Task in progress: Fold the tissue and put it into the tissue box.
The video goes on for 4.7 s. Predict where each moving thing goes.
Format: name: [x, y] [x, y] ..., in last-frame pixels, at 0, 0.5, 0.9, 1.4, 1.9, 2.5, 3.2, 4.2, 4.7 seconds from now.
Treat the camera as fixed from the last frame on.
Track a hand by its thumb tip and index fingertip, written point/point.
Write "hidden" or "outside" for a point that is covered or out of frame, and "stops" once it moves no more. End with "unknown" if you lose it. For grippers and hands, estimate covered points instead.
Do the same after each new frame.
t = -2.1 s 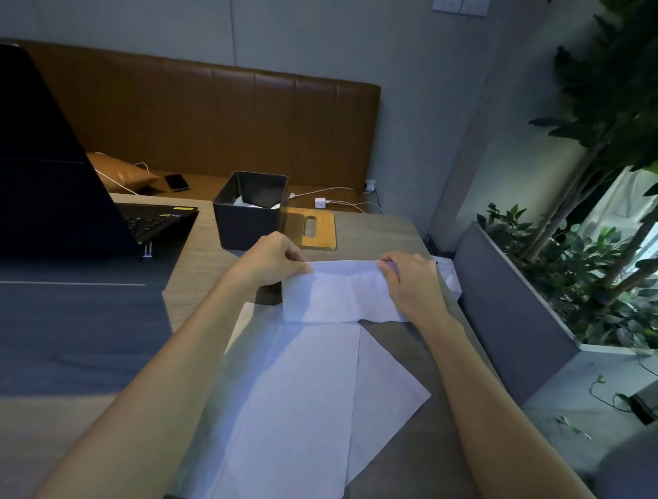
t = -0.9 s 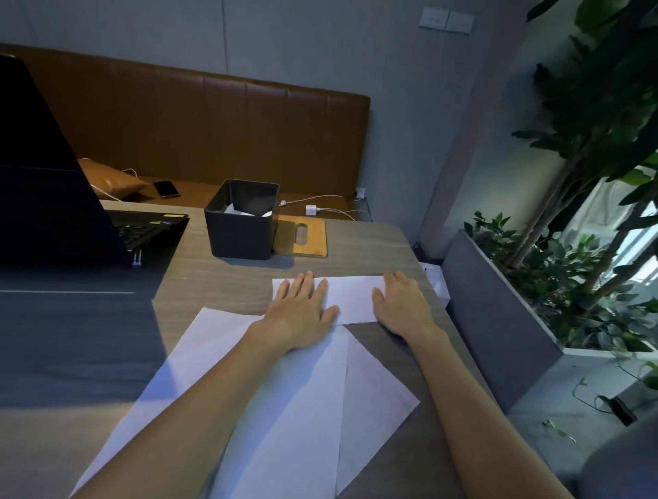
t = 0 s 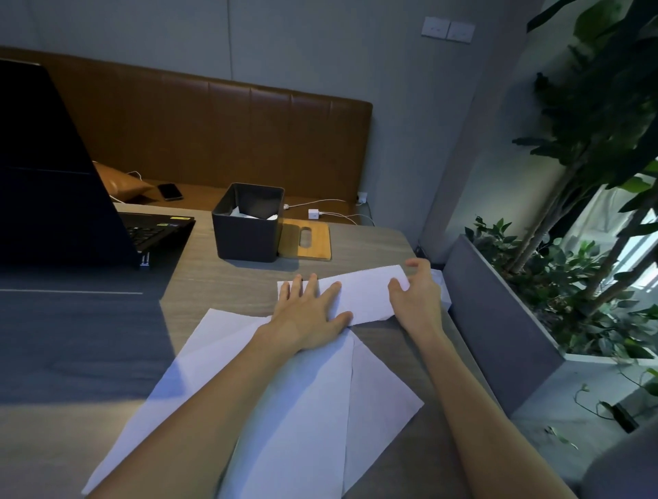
white paper tissue: [347, 298] [342, 296] [314, 292] [324, 299] [331, 298] [332, 283] [346, 293] [264, 208] [251, 210]
left hand: [349, 310]/[339, 281] [334, 307]/[325, 292] [292, 275]/[297, 262] [318, 296]/[304, 272] [322, 307]/[313, 261] [318, 246]/[318, 249] [334, 262]/[334, 262] [239, 189]/[228, 178] [234, 191]/[232, 187]
right hand: [394, 278]/[407, 260] [355, 268]/[370, 243] [329, 269]/[334, 257] [343, 285]/[357, 274] [340, 278]/[357, 254] [360, 256]/[359, 251] [367, 248]/[364, 253] [293, 208]/[289, 206] [267, 210]/[265, 210]

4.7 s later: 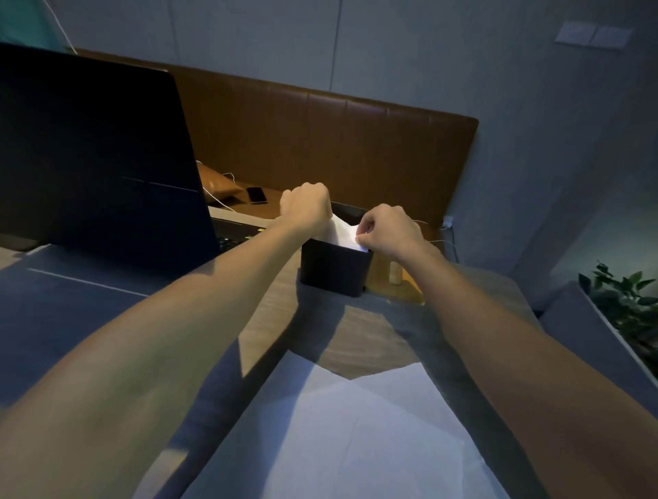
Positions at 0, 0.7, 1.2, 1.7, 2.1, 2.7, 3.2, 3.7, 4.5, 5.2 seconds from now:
white paper tissue: [342, 235] [363, 246] hidden hidden hidden hidden hidden hidden hidden hidden
white paper tissue: [329, 442] [329, 442] [329, 442] [373, 433] [399, 413] [401, 402] [416, 393] [414, 392] [404, 389] [394, 379]
white paper tissue: [432, 412] [432, 412] [432, 412] [496, 486] [514, 416] [544, 462] [459, 421] stops
left hand: [328, 211]/[326, 207] [355, 221]/[354, 216] [406, 355]/[393, 350] [418, 434]/[413, 396] [434, 399]/[425, 352] [409, 418]/[408, 376] [397, 401]/[374, 348] [399, 401]/[374, 348] [388, 401]/[380, 353] [369, 333]/[361, 323]
right hand: [360, 237]/[358, 236] [374, 233]/[375, 232] [384, 380]/[394, 363] [417, 392]/[422, 380] [432, 389]/[425, 361] [423, 437]/[420, 389] [501, 458]/[520, 429] [523, 458]/[514, 428] [443, 394]/[453, 357] [416, 335]/[419, 334]

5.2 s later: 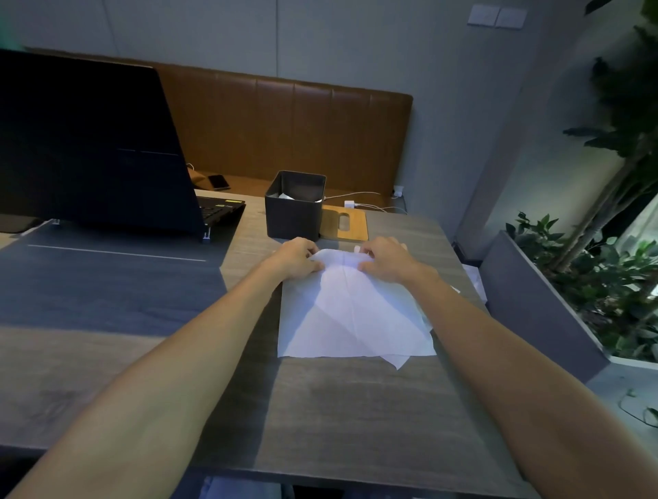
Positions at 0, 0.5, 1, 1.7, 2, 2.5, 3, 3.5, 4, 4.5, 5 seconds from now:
white paper tissue: [350, 303] [350, 295] [350, 305] [360, 322] [363, 323] [358, 327] [352, 328] [355, 323] [354, 313] [354, 310] [359, 316]
left hand: [323, 262]/[317, 258] [323, 248]/[319, 245] [323, 259]/[323, 253] [322, 328]/[329, 325] [312, 324]/[321, 326] [301, 327]/[315, 327] [292, 340]/[316, 343] [339, 307]/[335, 290] [329, 278]/[333, 279] [323, 277]/[327, 274] [356, 300]/[357, 285]
right hand: [358, 260]/[361, 260] [366, 252]/[367, 257] [367, 259]/[366, 259] [400, 328]/[395, 331] [411, 337]/[405, 340] [405, 351]/[397, 336] [392, 338]/[391, 338] [366, 300]/[365, 289] [377, 277]/[375, 281] [389, 278]/[383, 279] [368, 293]/[365, 285]

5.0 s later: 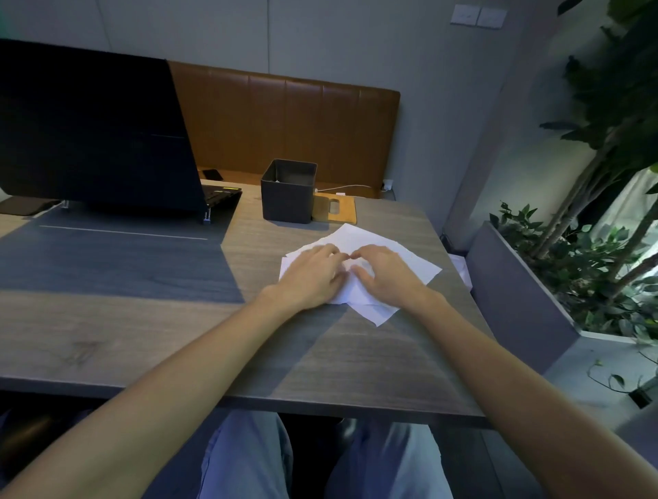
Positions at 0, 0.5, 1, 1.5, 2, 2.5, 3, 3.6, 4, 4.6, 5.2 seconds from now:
white paper tissue: [347, 284] [349, 283] [345, 282] [347, 284] [361, 280] [328, 280] [324, 281] [327, 283] [325, 280] [324, 280] [327, 266]
left hand: [344, 269]/[346, 258] [326, 285]/[315, 262] [328, 285]/[312, 257] [331, 285]/[324, 262] [351, 288]/[340, 272] [274, 259]/[283, 253] [299, 259]/[300, 246] [330, 291]/[320, 261] [317, 285]/[307, 257] [321, 286]/[297, 256] [318, 259]/[292, 231]
right hand: [355, 264]/[353, 258] [385, 282]/[395, 263] [375, 278]/[382, 276] [378, 267]/[379, 270] [385, 235]/[383, 237] [306, 234]/[307, 226] [330, 245]/[329, 245] [334, 284]/[338, 262] [333, 298]/[337, 272] [335, 265]/[347, 249] [341, 247]/[347, 228]

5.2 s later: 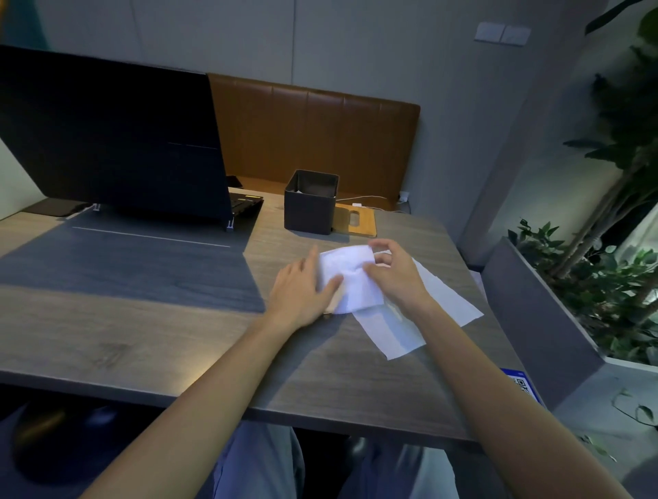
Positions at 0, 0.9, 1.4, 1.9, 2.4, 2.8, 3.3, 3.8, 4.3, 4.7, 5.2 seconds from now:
white paper tissue: [350, 279] [318, 177] [314, 188] stops
white paper tissue: [403, 317] [403, 317] [403, 317] [403, 317] [403, 317] [394, 311] [359, 300] [360, 298] [360, 298] [355, 296] [351, 296]
left hand: [341, 272]/[315, 243] [301, 159]/[295, 155] [302, 178]/[300, 177] [306, 179]/[306, 174] [353, 232]/[351, 228] [387, 292]/[369, 266] [351, 285]/[344, 259] [340, 272]/[336, 252] [357, 288]/[350, 264] [345, 260]/[339, 245] [325, 253]/[320, 245]
right hand: [365, 260]/[371, 242] [342, 184]/[337, 182] [330, 194]/[327, 195] [326, 187]/[327, 184] [354, 226]/[349, 221] [374, 268]/[369, 269] [383, 277]/[387, 262] [386, 278]/[393, 261] [375, 288]/[381, 268] [367, 270]/[369, 252] [375, 259]/[385, 248]

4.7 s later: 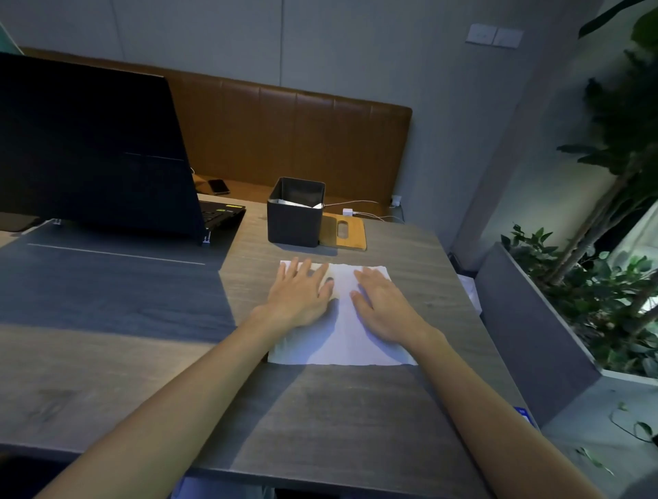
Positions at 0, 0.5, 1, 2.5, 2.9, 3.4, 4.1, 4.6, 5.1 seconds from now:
white paper tissue: [342, 313] [339, 313] [339, 320] [351, 335] [352, 334] [343, 327] [345, 323] [346, 324] [351, 324]
left hand: [330, 279]/[324, 261] [308, 270]/[304, 260] [311, 273]/[308, 270] [289, 348]/[312, 349] [340, 354]/[343, 327] [343, 334]/[338, 302] [330, 334]/[330, 304] [328, 339]/[327, 306] [335, 342]/[336, 314]
right hand: [354, 290]/[357, 269] [363, 277]/[374, 263] [373, 279]/[371, 281] [436, 356]/[410, 354] [386, 338]/[370, 334] [350, 334]/[342, 314] [358, 334]/[367, 306] [384, 319]/[384, 313] [392, 307]/[394, 292]

